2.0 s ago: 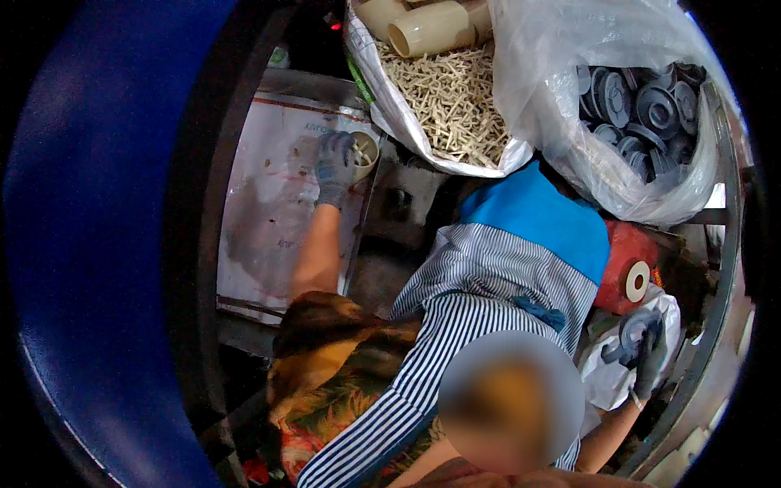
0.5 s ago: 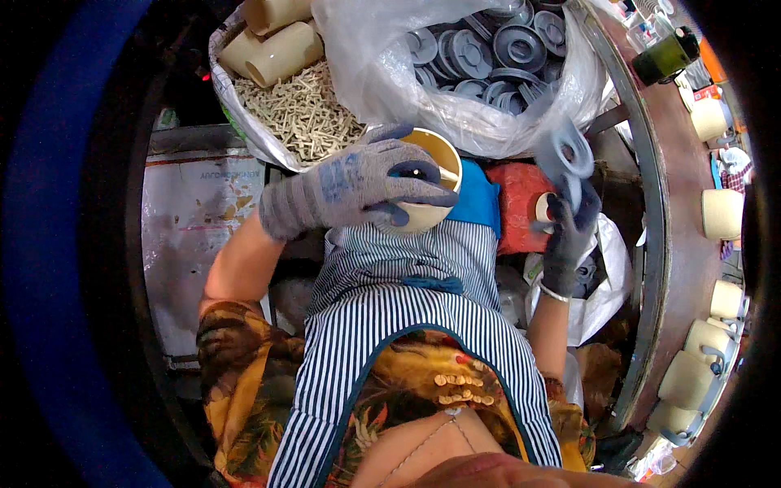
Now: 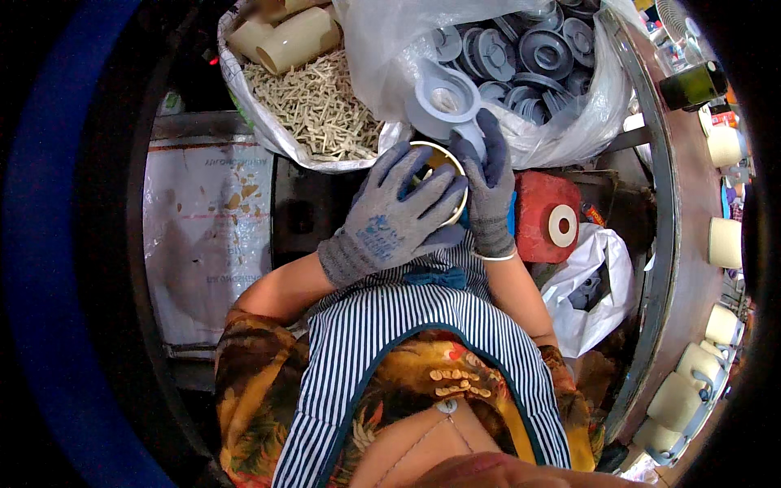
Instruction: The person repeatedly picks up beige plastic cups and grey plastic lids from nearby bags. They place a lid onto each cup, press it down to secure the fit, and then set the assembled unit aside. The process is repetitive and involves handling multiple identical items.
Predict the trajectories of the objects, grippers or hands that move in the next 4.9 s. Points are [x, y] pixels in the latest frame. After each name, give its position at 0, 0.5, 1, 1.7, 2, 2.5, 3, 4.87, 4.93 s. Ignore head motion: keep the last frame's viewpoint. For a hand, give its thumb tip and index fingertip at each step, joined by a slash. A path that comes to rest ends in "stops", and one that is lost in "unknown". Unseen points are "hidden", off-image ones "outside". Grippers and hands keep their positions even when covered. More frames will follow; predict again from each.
beige plastic jug body: [433, 183] [430, 181] [458, 212] [455, 227] [438, 239] [455, 243] [454, 247] [572, 227] [568, 231]
grey jug top with handle: [445, 102] [458, 113] [480, 112] [488, 115] [503, 156] [493, 169] [490, 176] [607, 221] [610, 219]
beige plastic sprue: [429, 182] [392, 181] [353, 181] hidden hidden hidden hidden hidden hidden
beige ring-shaped disc: [563, 226] [563, 226] [563, 226] [563, 226] [563, 226] [563, 226] [563, 226] [634, 275] [626, 277]
left hand: [449, 240]/[459, 190] [436, 211]/[434, 173] [320, 138]/[348, 137] [446, 188]/[462, 162] [438, 195]/[453, 174] [461, 178]/[470, 161] [464, 196]/[479, 167] [632, 209]/[645, 183] [632, 229]/[634, 200]
right hand: [463, 149]/[486, 115] [467, 162]/[491, 132] [499, 168]/[504, 136] [507, 157]/[530, 140] [555, 176]/[537, 167] [538, 180]/[524, 180] [531, 184]/[521, 182] [641, 280]/[647, 267] [628, 280]/[634, 271]

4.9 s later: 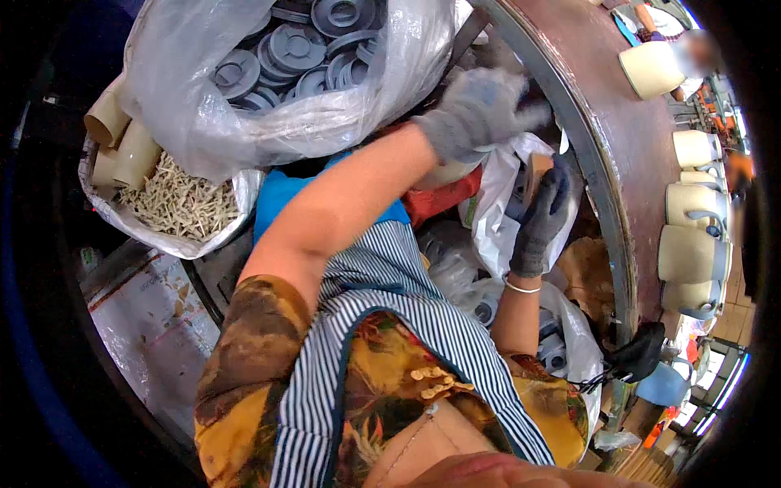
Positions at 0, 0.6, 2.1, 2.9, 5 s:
beige plastic jug body: [447, 168] [244, 183] [242, 213] [269, 248] hidden
grey jug top with handle: [488, 128] [179, 233] [182, 279] [190, 278] hidden
round grey jug base: hidden hidden [303, 142] [358, 217] hidden
beige ring-shaped disc: [538, 178] [457, 178] stops
left hand: [518, 123]/[505, 91] [179, 204]/[168, 186] [147, 254]/[170, 236] [158, 231]/[187, 220] [520, 393]/[561, 385]
right hand: [548, 177]/[553, 161] [370, 78]/[365, 52] [319, 141]/[299, 96] [360, 238]/[340, 176] [598, 276]/[609, 264]

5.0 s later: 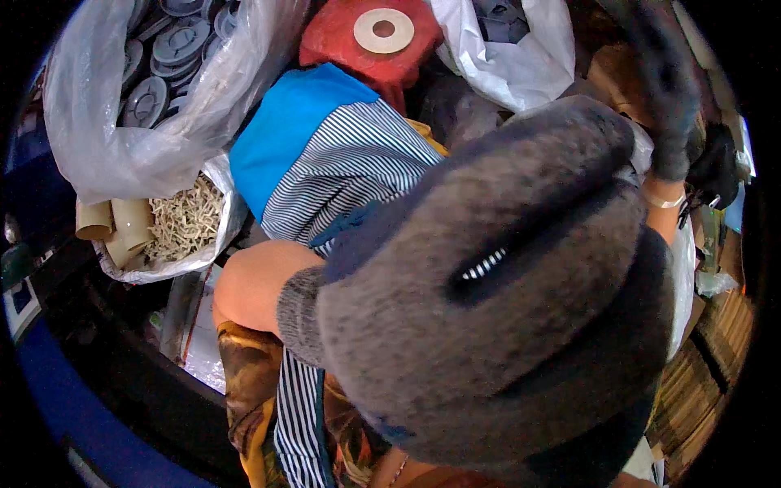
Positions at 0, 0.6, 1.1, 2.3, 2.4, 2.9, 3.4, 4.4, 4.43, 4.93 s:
beige plastic jug body: hidden hidden hidden [239, 289] [235, 297] [278, 160] [273, 177] [248, 195] [248, 195] [277, 178]
grey jug top with handle: hidden hidden hidden outside outside [134, 114] [164, 162] [170, 131] [169, 129] [187, 114]
beige plastic sprue: hidden hidden hidden hidden hidden [279, 146] [276, 171] [257, 184] [255, 182] [177, 187]
left hand: [551, 276]/[619, 251] [499, 203]/[547, 147] [289, 166]/[283, 132] [245, 305]/[243, 319] [244, 303]/[238, 310] [258, 215]/[234, 202] [293, 236]/[295, 197] [313, 217]/[287, 199] [312, 215]/[286, 200] [142, 200]/[158, 223]
right hand: [619, 58]/[625, 40] [504, 198]/[509, 189] [514, 192]/[523, 185] [465, 5]/[445, 7] [418, 1]/[395, 7] [182, 116]/[180, 85] [210, 153]/[193, 122] [217, 142]/[210, 104] [217, 144]/[209, 105] [229, 130]/[229, 91]

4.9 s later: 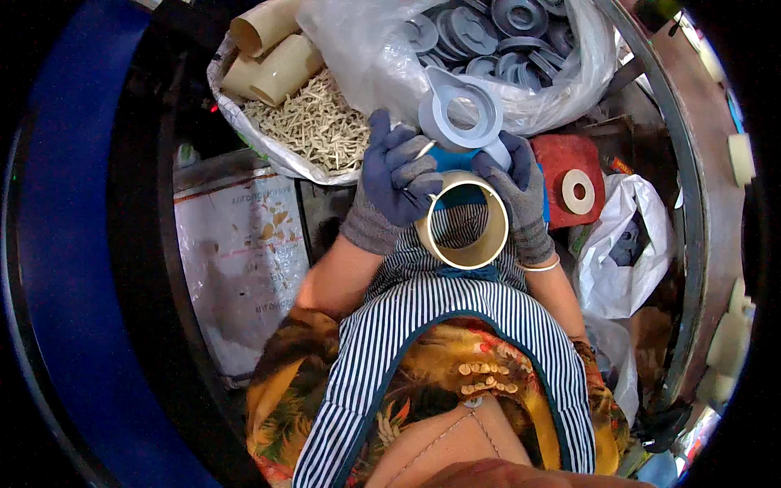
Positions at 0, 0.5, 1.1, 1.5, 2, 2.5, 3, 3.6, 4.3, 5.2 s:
beige ring-shaped disc: [577, 192] [577, 192] [577, 192] [577, 192] [577, 192] [577, 192] [577, 192] [576, 190] [638, 215] hidden
beige plastic jug body: [463, 220] [455, 219] [465, 224] [472, 224] [473, 220] [471, 226] [474, 232] [462, 217] [587, 184] [563, 150]
grey jug top with handle: [461, 113] [458, 110] [487, 79] [490, 139] [487, 141] [481, 155] [488, 162] [446, 142] [615, 146] [596, 148]
left hand: [380, 114]/[384, 148] [355, 137]/[340, 112] [467, 174]/[481, 153] [441, 123]/[487, 133] [453, 119]/[487, 133] [476, 152]/[484, 150] [483, 157]/[497, 160] [431, 154]/[422, 131] [599, 187]/[603, 109] [628, 180]/[618, 152]
right hand: [479, 164]/[493, 138] [481, 161]/[490, 134] [511, 113]/[519, 96] [532, 131]/[520, 145] [528, 135]/[519, 143] [517, 157]/[513, 153] [516, 160]/[510, 141] [579, 174]/[587, 170] [656, 216]/[658, 204] [602, 207]/[616, 193]

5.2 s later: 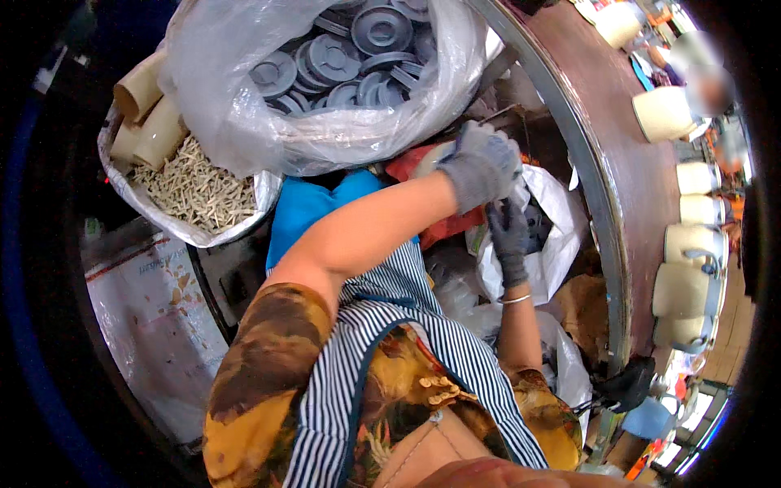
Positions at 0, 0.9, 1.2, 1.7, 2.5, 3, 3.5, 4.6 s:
beige plastic jug body: [433, 165] [279, 203] [272, 196] [290, 211] [303, 224] [538, 181] [680, 310] hidden
grey jug top with handle: [470, 155] [217, 243] [220, 255] [216, 266] [198, 268] [613, 134] [693, 327] hidden
round grey jug base: hidden [412, 87] [407, 84] [359, 176] [411, 189] hidden hidden hidden
left hand: [511, 179]/[496, 153] [213, 234]/[206, 217] [215, 241]/[203, 220] [192, 234]/[212, 220] [221, 278]/[197, 232] [389, 198]/[407, 62] [383, 229]/[405, 179] [408, 225]/[402, 200]
right hand: [492, 207]/[505, 190] [405, 85]/[405, 75] [403, 81]/[404, 62] [362, 190]/[353, 136] [381, 193]/[376, 158] [610, 245]/[623, 220] [683, 231]/[709, 236] [460, 211]/[441, 193]

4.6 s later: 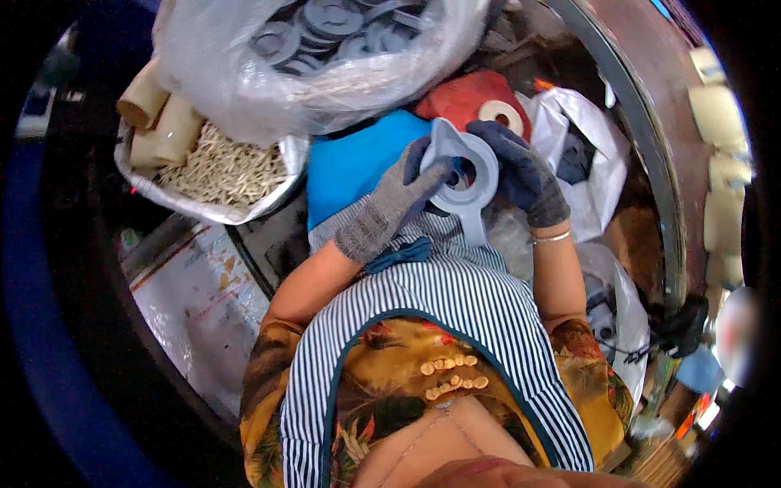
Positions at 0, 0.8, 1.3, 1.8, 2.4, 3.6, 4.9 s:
grey jug top with handle: [460, 172] [500, 99] [494, 97] [487, 97] [484, 96] [450, 90] [473, 85]
beige plastic jug body: hidden hidden hidden [154, 275] [231, 289] [308, 197] [348, 193]
left hand: [446, 162]/[435, 138] [229, 211]/[231, 201] [216, 236]/[224, 221] [215, 252]/[210, 253] [204, 299]/[218, 314] [360, 209]/[342, 188] [305, 142]/[342, 132]
right hand: [498, 140]/[475, 125] [520, 120]/[521, 106] [519, 113]/[536, 93] [511, 104]/[523, 84] [514, 99]/[529, 74] [359, 232]/[341, 155] [469, 119]/[495, 80]

